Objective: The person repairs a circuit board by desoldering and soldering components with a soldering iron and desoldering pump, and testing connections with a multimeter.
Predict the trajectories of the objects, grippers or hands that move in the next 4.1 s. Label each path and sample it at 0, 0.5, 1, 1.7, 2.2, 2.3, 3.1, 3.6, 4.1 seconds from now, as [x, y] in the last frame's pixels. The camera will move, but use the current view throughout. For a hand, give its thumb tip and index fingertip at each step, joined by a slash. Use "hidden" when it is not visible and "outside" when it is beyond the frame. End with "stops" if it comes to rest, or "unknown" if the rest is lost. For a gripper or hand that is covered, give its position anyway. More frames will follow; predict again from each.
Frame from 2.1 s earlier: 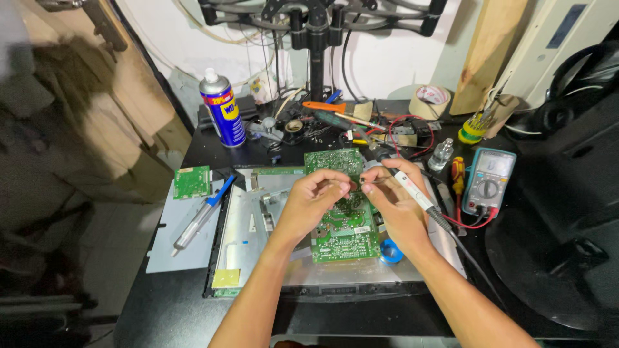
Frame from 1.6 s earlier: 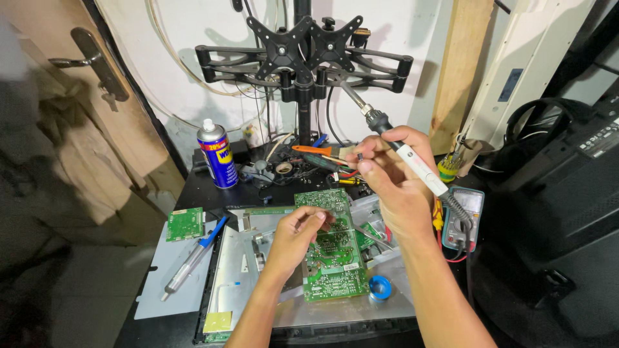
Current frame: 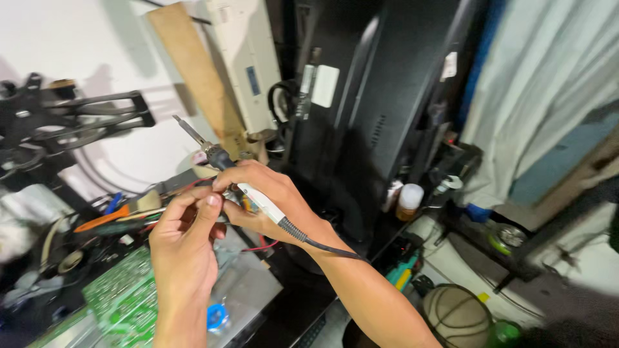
white-handled soldering iron: [242, 186] [394, 124] [356, 143] [384, 169] hidden hidden hidden hidden hidden
small black electronic component: [219, 194] [248, 215] [276, 235] [331, 213] [375, 196] [374, 190] [374, 203] [351, 191] [315, 214]
left hand: [210, 200]/[210, 195] [258, 214]/[264, 205] [273, 244]/[274, 233] [320, 239]/[324, 224] [374, 206]/[371, 190] [372, 200]/[371, 185] [371, 209]/[371, 201] [350, 192]/[348, 188] [314, 219]/[311, 211]
right hand: [223, 205]/[222, 184] [385, 120]/[387, 100] [342, 142]/[346, 146] [370, 174]/[371, 173] [511, 162]/[495, 174] [442, 168]/[434, 171] [376, 206]/[371, 207] [401, 198]/[408, 190] [396, 194]/[398, 187]

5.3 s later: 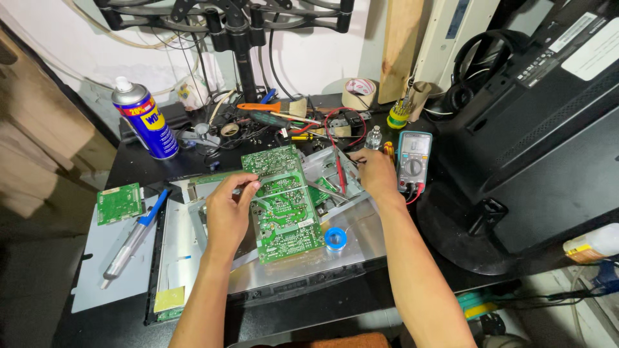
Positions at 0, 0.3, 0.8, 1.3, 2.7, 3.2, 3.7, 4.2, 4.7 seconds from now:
small black electronic component: [259, 180] [258, 178] [261, 179] [264, 181] [268, 115] [242, 107] [223, 100] [230, 91] [225, 100]
red multimeter probe: [340, 173] [340, 173] [335, 161] [322, 150] [280, 80] [266, 80] [266, 81] [276, 74] [274, 82]
black multimeter probe: [352, 161] [358, 143] [339, 143] [318, 142] [271, 58] [260, 67] [247, 78] [241, 77] [228, 85]
left hand: [258, 184]/[254, 176] [258, 184]/[253, 175] [259, 185]/[257, 176] [264, 186]/[261, 176] [265, 118]/[262, 115] [239, 109]/[236, 106] [217, 102]/[216, 95] [220, 102]/[222, 94] [220, 106]/[223, 92]
right hand: [363, 164]/[355, 157] [362, 149]/[361, 135] [331, 173]/[343, 160] [325, 149]/[322, 152] [288, 78]/[294, 82] [281, 78]/[285, 62] [272, 89]/[261, 82] [281, 81]/[275, 71] [284, 87]/[274, 79]

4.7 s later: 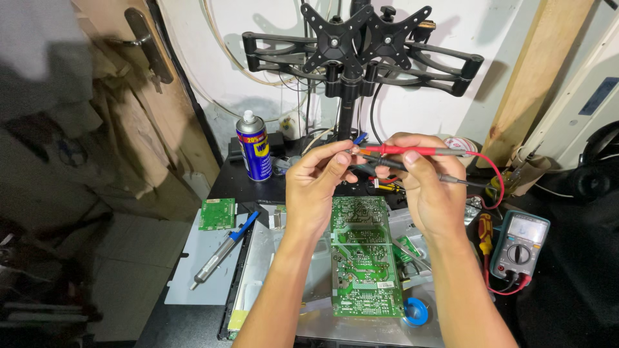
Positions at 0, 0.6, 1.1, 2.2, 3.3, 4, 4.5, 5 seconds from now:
small black electronic component: [349, 152] [349, 154] [349, 154] [358, 152] [361, 157] [360, 155] [366, 160] [360, 161]
red multimeter probe: [411, 150] [413, 156] [412, 154] [414, 154] [424, 149] [430, 152] [431, 161] [426, 161]
black multimeter probe: [408, 168] [410, 175] [411, 173] [417, 172] [422, 171] [428, 174] [426, 183] [418, 182]
left hand: [345, 157]/[349, 143] [345, 158]/[346, 146] [345, 157]/[344, 147] [353, 155]/[349, 148] [357, 158]/[359, 152] [357, 160]/[358, 152] stops
right hand: [413, 152]/[403, 142] [406, 160]/[398, 150] [407, 156]/[397, 147] [410, 153]/[404, 152] [413, 152]/[403, 146] [418, 154]/[408, 146] [408, 163]/[404, 155] [406, 163]/[399, 156]

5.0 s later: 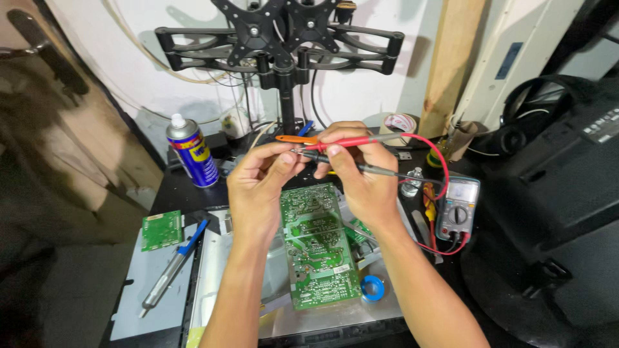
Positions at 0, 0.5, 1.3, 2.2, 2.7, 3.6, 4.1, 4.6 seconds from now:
red multimeter probe: [352, 142] [355, 142] [352, 150] [350, 152] [352, 153] [348, 156] [352, 149] [352, 151]

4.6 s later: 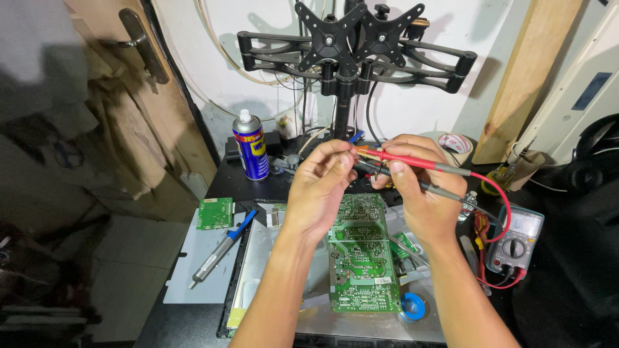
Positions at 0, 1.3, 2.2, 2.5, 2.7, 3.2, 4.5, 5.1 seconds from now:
small black electronic component: [351, 152] [354, 155] [354, 156] [338, 149] [342, 149] [355, 156] [354, 157] [358, 160]
left hand: [345, 159]/[347, 147] [344, 161]/[345, 150] [345, 159]/[348, 150] [331, 152]/[332, 143] [335, 155]/[329, 142] [350, 165]/[353, 145] [348, 162]/[352, 150] [354, 168]/[354, 150]

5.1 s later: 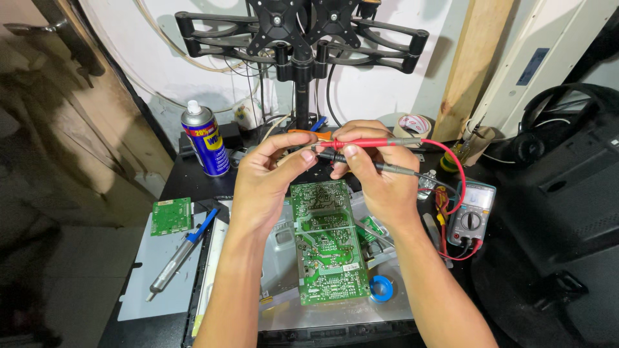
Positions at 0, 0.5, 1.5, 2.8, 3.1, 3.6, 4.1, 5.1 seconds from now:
small black electronic component: [312, 147] [311, 145] [309, 147] [312, 148] [316, 157] [313, 186] [306, 200] hidden
red multimeter probe: [369, 143] [369, 143] [368, 145] [368, 144] [374, 145] [393, 192] [403, 216] hidden
black multimeter probe: [369, 163] [368, 165] [367, 166] [370, 166] [379, 169] [413, 244] [420, 249] [436, 263]
left hand: [309, 155]/[308, 136] [304, 154]/[306, 138] [302, 153]/[305, 139] [306, 155]/[307, 142] [310, 163]/[313, 149] [308, 192]/[313, 178] [302, 205]/[303, 196] [370, 252]/[317, 201]
right hand: [349, 147]/[342, 140] [348, 147]/[344, 137] [349, 148]/[343, 137] [349, 150]/[343, 139] [364, 153]/[351, 148] [389, 199]/[390, 190] [398, 215]/[411, 214] [367, 204]/[367, 200]

